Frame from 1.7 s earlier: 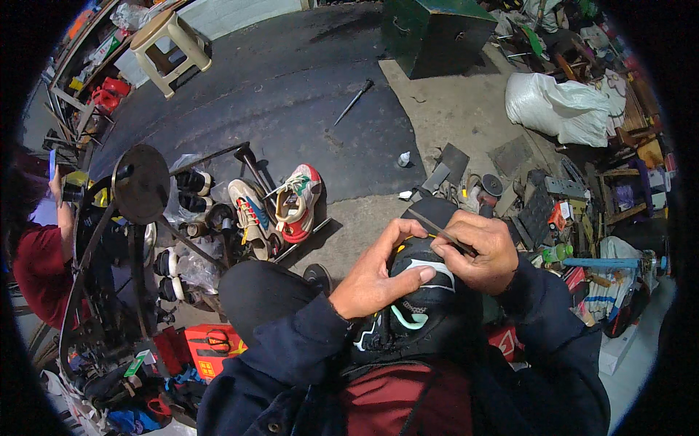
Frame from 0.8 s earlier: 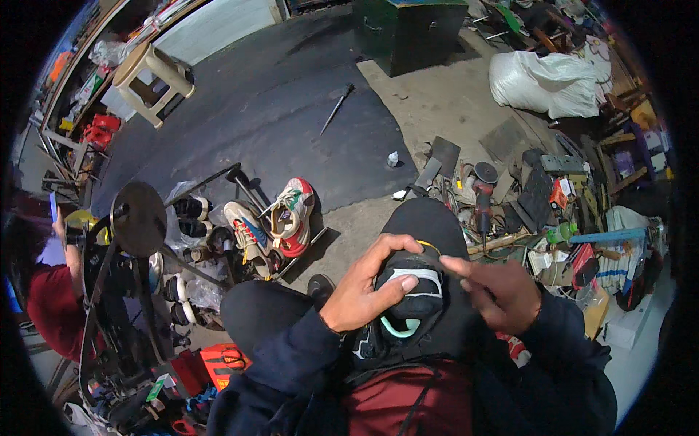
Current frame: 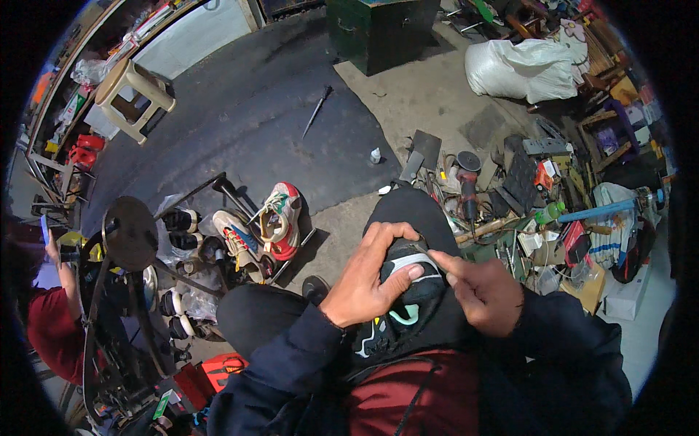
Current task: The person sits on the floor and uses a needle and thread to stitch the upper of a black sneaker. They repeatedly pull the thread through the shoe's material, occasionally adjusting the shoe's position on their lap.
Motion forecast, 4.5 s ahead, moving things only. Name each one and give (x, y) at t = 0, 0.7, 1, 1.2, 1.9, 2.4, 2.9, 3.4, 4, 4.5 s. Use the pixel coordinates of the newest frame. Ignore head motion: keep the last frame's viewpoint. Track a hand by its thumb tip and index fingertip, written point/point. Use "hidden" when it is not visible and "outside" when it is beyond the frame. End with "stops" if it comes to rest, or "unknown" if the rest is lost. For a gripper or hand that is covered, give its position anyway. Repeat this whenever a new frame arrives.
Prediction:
right hand: (457, 286)/(434, 253) (444, 279)/(425, 252) (451, 280)/(429, 251) (458, 274)/(433, 262) (468, 274)/(439, 264) (454, 279)/(431, 257) (452, 274)/(431, 266) (455, 278)/(431, 254) (447, 282)/(428, 255) (444, 270)/(442, 277)

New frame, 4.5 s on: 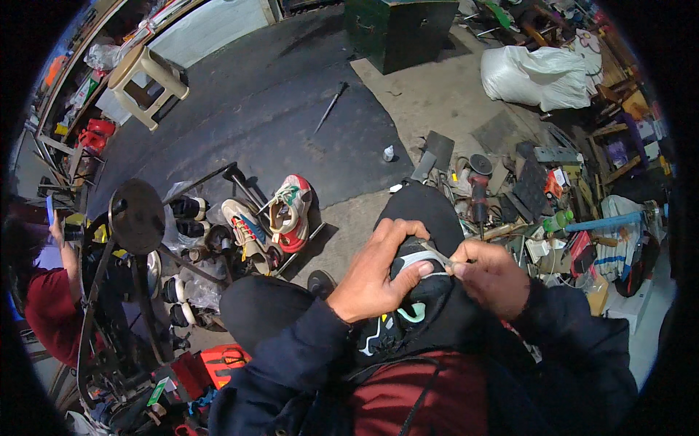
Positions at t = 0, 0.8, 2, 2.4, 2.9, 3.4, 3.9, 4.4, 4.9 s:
right hand: (455, 268)/(453, 276) (450, 271)/(449, 274) (453, 267)/(451, 272) (465, 269)/(461, 292) (465, 263)/(462, 288) (457, 275)/(459, 280) (447, 272)/(457, 273) (453, 270)/(453, 284) (462, 278)/(462, 287)

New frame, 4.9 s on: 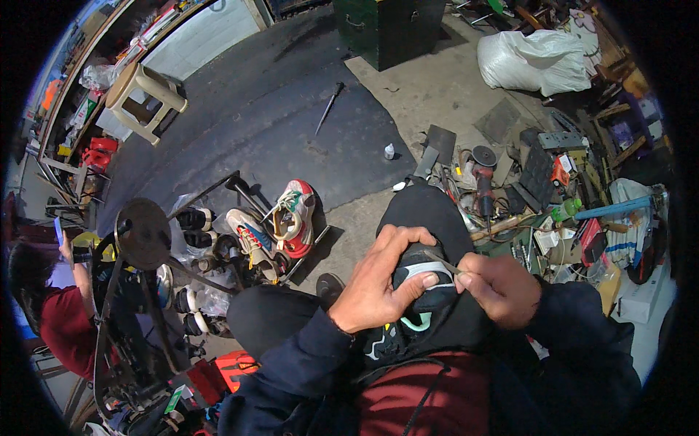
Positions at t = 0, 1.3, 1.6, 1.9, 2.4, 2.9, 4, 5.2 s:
thin metal blade tool: (450, 267) (444, 266) (449, 267) (446, 263) (447, 265) (444, 265) (443, 260) (415, 238)
left hand: (433, 281)/(429, 241) (426, 276)/(421, 240) (431, 280)/(428, 241) (428, 276)/(424, 239) (429, 279)/(427, 241) (427, 276)/(423, 237) (429, 276)/(422, 239) (429, 283)/(419, 226)
right hand: (463, 280)/(463, 289) (447, 272)/(451, 273) (463, 277)/(463, 288) (456, 269)/(458, 287) (456, 278)/(460, 285) (445, 271)/(451, 271) (453, 270)/(457, 278) (440, 249)/(436, 246)

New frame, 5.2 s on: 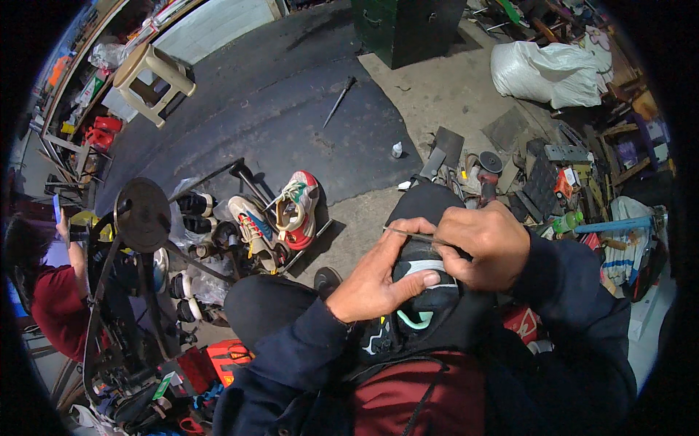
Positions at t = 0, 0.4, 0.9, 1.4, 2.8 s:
thin metal blade tool: (424, 237) (428, 229) (459, 258) (445, 256) (441, 256)
left hand: (435, 283)/(428, 226) (435, 281)/(428, 231) (430, 283)/(427, 233) (431, 280)/(428, 239) (432, 283)/(430, 242)
right hand: (447, 250)/(445, 246) (440, 247)/(434, 234) (478, 275)/(461, 253) (471, 272)/(454, 253) (458, 259)/(460, 277)

